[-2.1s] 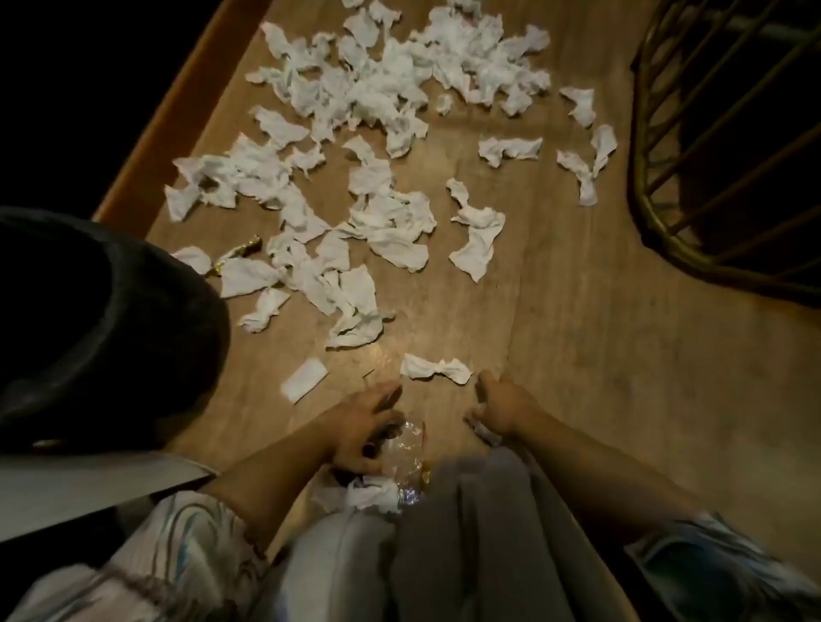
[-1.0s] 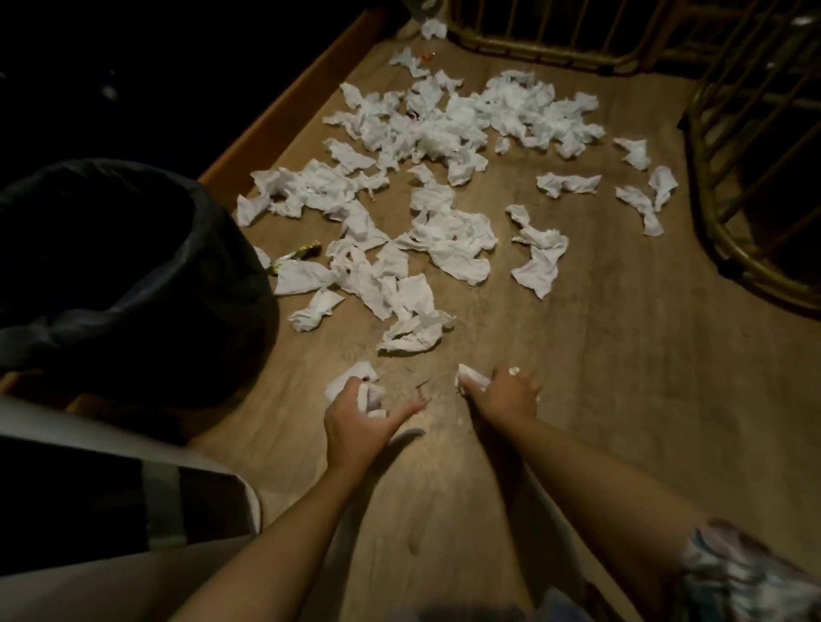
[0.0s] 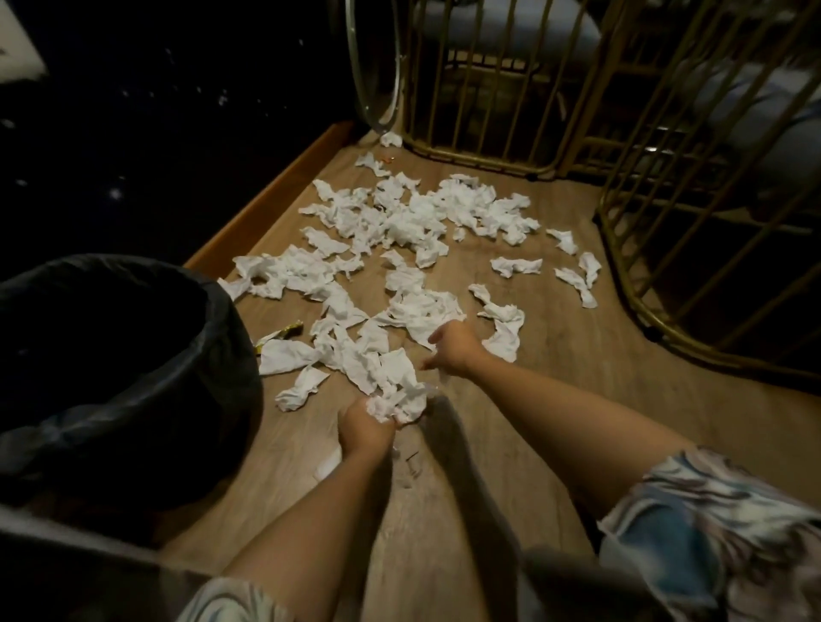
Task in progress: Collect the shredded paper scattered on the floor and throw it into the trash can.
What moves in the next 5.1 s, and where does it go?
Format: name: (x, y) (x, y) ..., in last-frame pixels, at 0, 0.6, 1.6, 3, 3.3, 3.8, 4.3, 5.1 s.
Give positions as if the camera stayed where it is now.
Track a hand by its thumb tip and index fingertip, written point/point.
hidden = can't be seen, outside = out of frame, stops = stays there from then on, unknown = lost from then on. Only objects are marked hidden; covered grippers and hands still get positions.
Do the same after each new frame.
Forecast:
flat white paper piece: (328, 464) (349, 451) hidden hidden hidden hidden hidden hidden
bunch of white tissue scraps: (393, 385) (389, 390) (363, 365) (113, 301) (162, 343) stops
crumpled white tissue: (286, 355) (286, 355) (286, 355) (286, 355) (286, 355) (285, 355) (284, 355) (298, 336)
left hand: (391, 418)/(384, 411) (361, 476)/(349, 438) (387, 377)/(348, 381) (11, 333)/outside (18, 279)/outside (276, 251)/(278, 245) (316, 375)/(306, 349) (303, 337)/(285, 306)
right hand: (415, 366)/(430, 347) (406, 418)/(399, 372) (384, 350)/(366, 328) (131, 254)/(117, 271) (117, 246)/(119, 260) (295, 286)/(298, 271) (342, 372)/(326, 341) (332, 298)/(328, 277)

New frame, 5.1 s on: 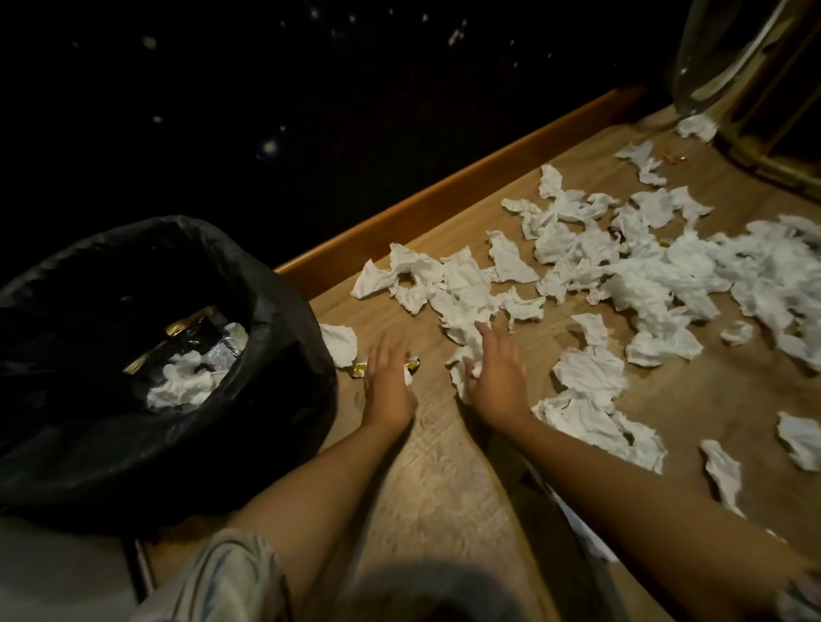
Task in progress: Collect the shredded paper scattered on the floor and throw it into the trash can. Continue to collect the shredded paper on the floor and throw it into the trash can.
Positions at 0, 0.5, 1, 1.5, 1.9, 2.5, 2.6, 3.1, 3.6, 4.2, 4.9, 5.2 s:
gold candy wrapper: (385, 368) (381, 334) (374, 277) (51, 294) hidden hidden hidden hidden hidden hidden hidden hidden
crumpled white tissue: (407, 376) (400, 428) (383, 303) hidden hidden hidden hidden hidden hidden hidden hidden hidden
bunch of white tissue scraps: (467, 364) (454, 450) (446, 321) (180, 289) (196, 373) hidden hidden hidden hidden hidden hidden hidden
bunch of white tissue scraps: (597, 413) (597, 413) (597, 413) (597, 413) (597, 413) (597, 413) (597, 413) (685, 484) (608, 479) (685, 372) (562, 375) (488, 313)
long crumpled white tissue: (725, 477) (725, 477) (725, 477) (725, 477) (725, 477) (725, 477) (725, 477) (711, 589) (721, 512) (678, 473) (635, 434) (612, 383)
left hand: (405, 387)/(406, 337) (427, 425)/(408, 427) (402, 281)/(375, 233) (26, 279)/(60, 282) (52, 269)/(48, 259) (584, 403)/(586, 397) (607, 438)/(607, 414) (588, 533)/(562, 516) (562, 459)/(526, 456) (617, 364)/(613, 341) (522, 370)/(503, 361) (461, 313)/(465, 286)
right hand: (465, 357)/(476, 324) (437, 454)/(457, 448) (414, 304)/(414, 329) (178, 225)/(166, 236) (218, 221)/(209, 206) (673, 335)/(648, 373) (702, 392)/(680, 410) (668, 590)/(679, 508) (692, 469)/(715, 503) (576, 496)/(588, 452) (624, 448)/(623, 441) (577, 382)/(596, 386)

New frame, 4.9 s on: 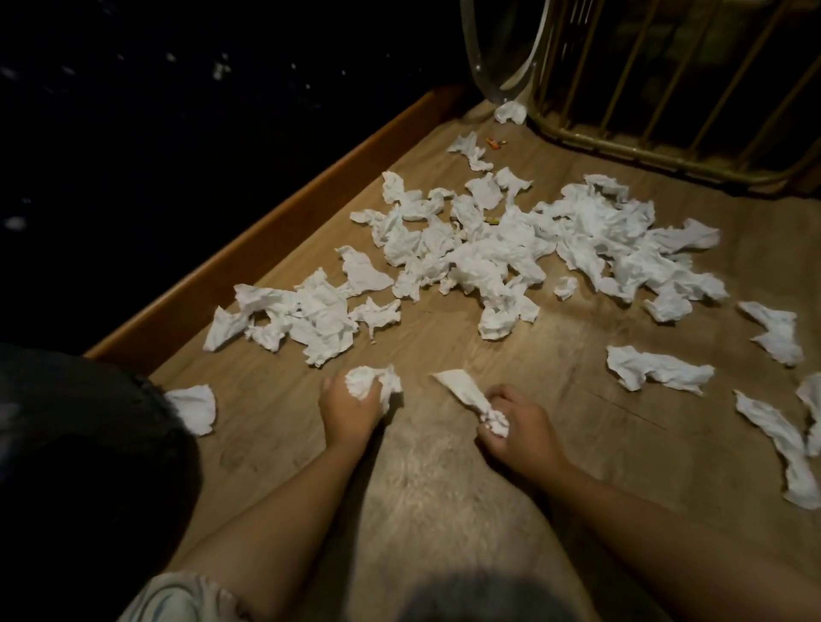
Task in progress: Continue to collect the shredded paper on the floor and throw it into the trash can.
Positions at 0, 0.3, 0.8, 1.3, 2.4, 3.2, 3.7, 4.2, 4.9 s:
bunch of white tissue scraps: (373, 382) (255, 350) outside outside hidden hidden hidden hidden hidden
long crumpled white tissue: (485, 408) (418, 384) outside outside hidden hidden hidden hidden hidden
small white tissue piece: (192, 408) (192, 408) (192, 408) hidden hidden (168, 399) (207, 341) hidden hidden
bunch of white tissue scraps: (289, 315) (289, 315) (289, 315) (289, 315) (289, 315) (289, 315) (289, 315) (285, 319) (260, 351)
left hand: (379, 378)/(363, 374) (287, 344)/(287, 315) outside outside (283, 198)/(250, 191) (225, 383)/(204, 390) (231, 340)/(249, 345) (260, 328)/(249, 317) (226, 365)/(222, 350)
right hand: (480, 424)/(482, 416) (412, 378)/(424, 378) outside/(37, 366) outside (417, 185)/(407, 211) (334, 295)/(342, 287) (318, 332)/(345, 302) (311, 335)/(322, 338) (331, 340)/(307, 322)

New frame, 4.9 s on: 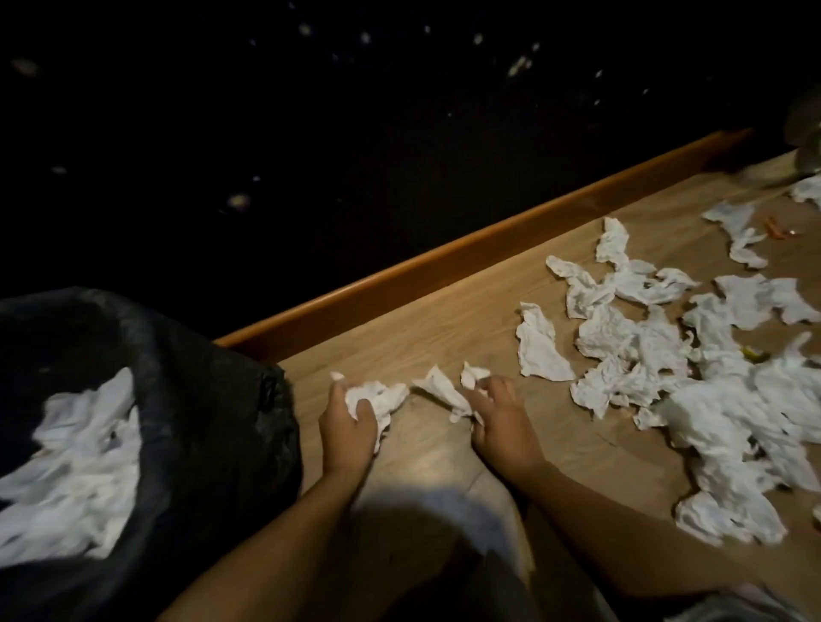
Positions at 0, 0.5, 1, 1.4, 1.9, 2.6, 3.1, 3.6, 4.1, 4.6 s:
bunch of white tissue scraps: (398, 395) (342, 324) outside outside outside hidden hidden hidden hidden hidden
bunch of white tissue scraps: (725, 462) (725, 462) (725, 462) (725, 462) (725, 462) (725, 462) (730, 456) (679, 486) (655, 477) (655, 487)
left hand: (361, 401)/(363, 380) (327, 293)/(311, 295) outside outside (150, 183)/(155, 181) (628, 290)/(622, 297) (715, 437)/(736, 411) (666, 491)/(627, 497) (635, 466)/(651, 433) (625, 493)/(625, 454)
right hand: (477, 419)/(458, 383) (382, 345)/(383, 341) outside outside (229, 234)/(211, 218) (731, 273)/(725, 284) (713, 500)/(720, 471) (746, 520)/(710, 492) (700, 463)/(699, 458) (696, 486)/(700, 461)

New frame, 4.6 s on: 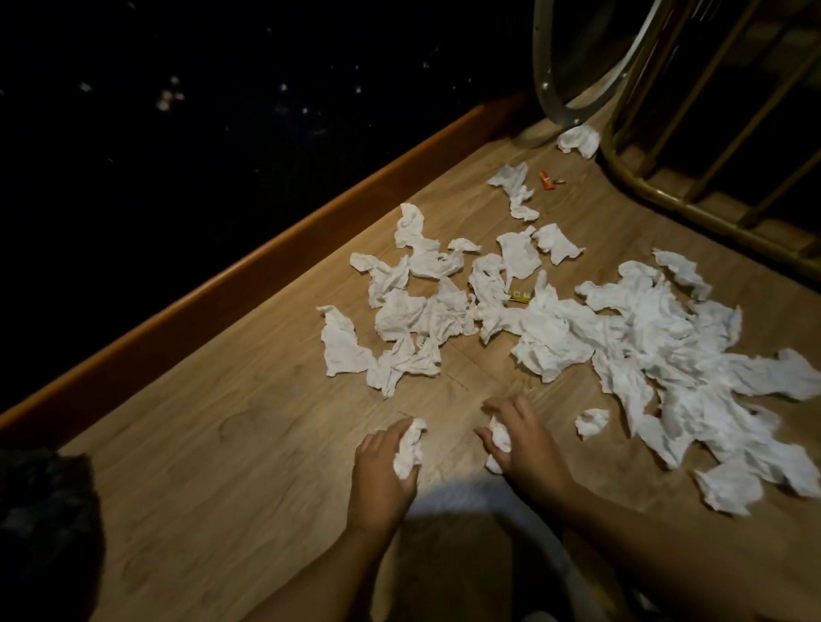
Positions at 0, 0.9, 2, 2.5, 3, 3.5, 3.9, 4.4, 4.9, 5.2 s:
bunch of white tissue scraps: (449, 444) (83, 263) outside outside hidden hidden hidden hidden hidden hidden
bunch of white tissue scraps: (398, 336) (398, 336) (398, 336) (398, 336) (398, 336) (405, 336) (378, 386) (394, 293) (391, 306) (392, 340)
left hand: (419, 459)/(416, 424) (117, 253)/(120, 249) outside (117, 315)/(132, 331) (382, 350)/(362, 318) (380, 361)/(385, 344) (335, 360)/(332, 377) (368, 265)/(371, 267) (386, 307)/(381, 300) (363, 329)/(358, 328)
right hand: (478, 432)/(482, 409) (140, 222)/(167, 265) outside (209, 232)/(200, 274) (423, 311)/(432, 301) (408, 361)/(430, 326) (401, 405)/(409, 387) (391, 297)/(401, 281) (402, 369)/(404, 360) (417, 344)/(414, 335)

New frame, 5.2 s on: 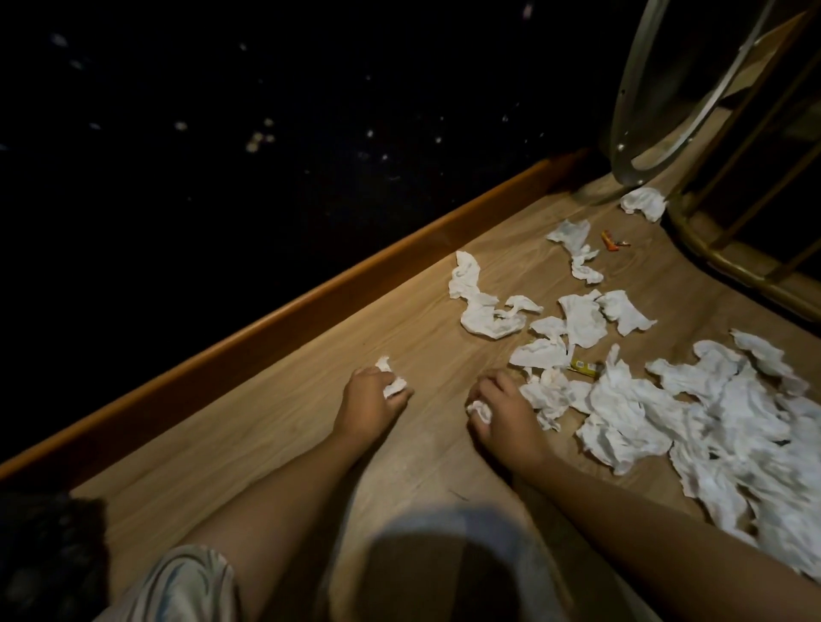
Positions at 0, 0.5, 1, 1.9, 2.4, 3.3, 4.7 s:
bunch of white tissue scraps: (434, 395) (306, 339) outside outside outside hidden hidden
elongated white tissue: hidden hidden hidden hidden hidden outside (782, 564)
left hand: (414, 388)/(407, 386) (263, 317)/(250, 337) outside outside (218, 319)/(218, 313) outside (786, 598)/(776, 597)
right hand: (473, 413)/(471, 403) (307, 335)/(321, 365) outside outside (280, 283)/(269, 277) outside outside

